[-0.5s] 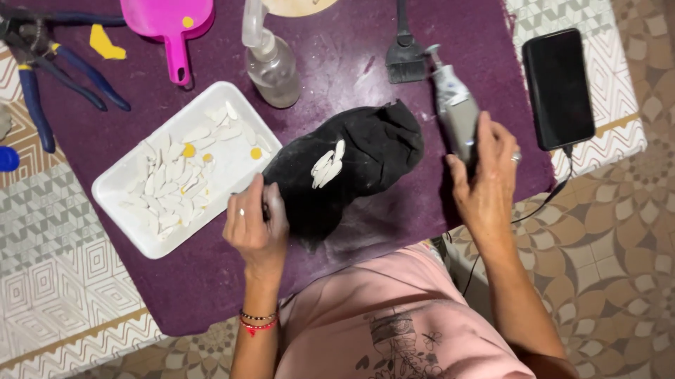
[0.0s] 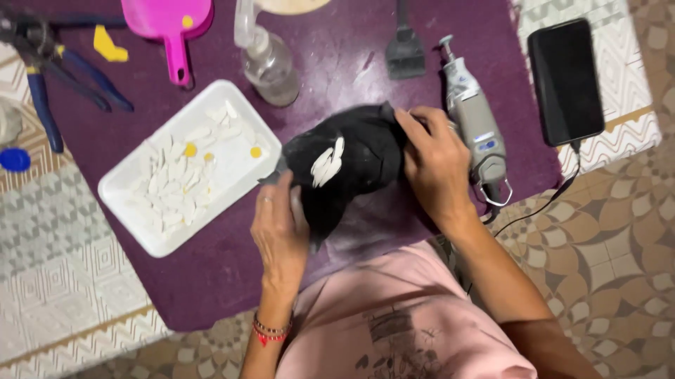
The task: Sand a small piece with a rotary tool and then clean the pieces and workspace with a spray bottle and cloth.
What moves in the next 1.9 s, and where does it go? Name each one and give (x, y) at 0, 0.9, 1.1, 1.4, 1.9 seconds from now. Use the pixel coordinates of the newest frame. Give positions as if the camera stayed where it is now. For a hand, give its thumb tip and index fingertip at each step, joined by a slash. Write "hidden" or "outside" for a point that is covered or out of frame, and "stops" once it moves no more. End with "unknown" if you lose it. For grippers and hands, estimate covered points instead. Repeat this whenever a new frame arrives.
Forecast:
black cloth: (346, 163) (397, 148) (396, 147) (400, 145) (403, 146)
small cluster of white petal-shaped pieces: (328, 162) (371, 149) stops
left hand: (295, 188)/(287, 170) (325, 160)/(327, 151) (324, 161)/(326, 152) (326, 161)/(328, 152) (329, 161)/(332, 153)
right hand: (415, 137)/(404, 110) (533, 76)/(605, 65) (533, 77)/(605, 66) (528, 77)/(601, 71) (530, 81)/(601, 78)

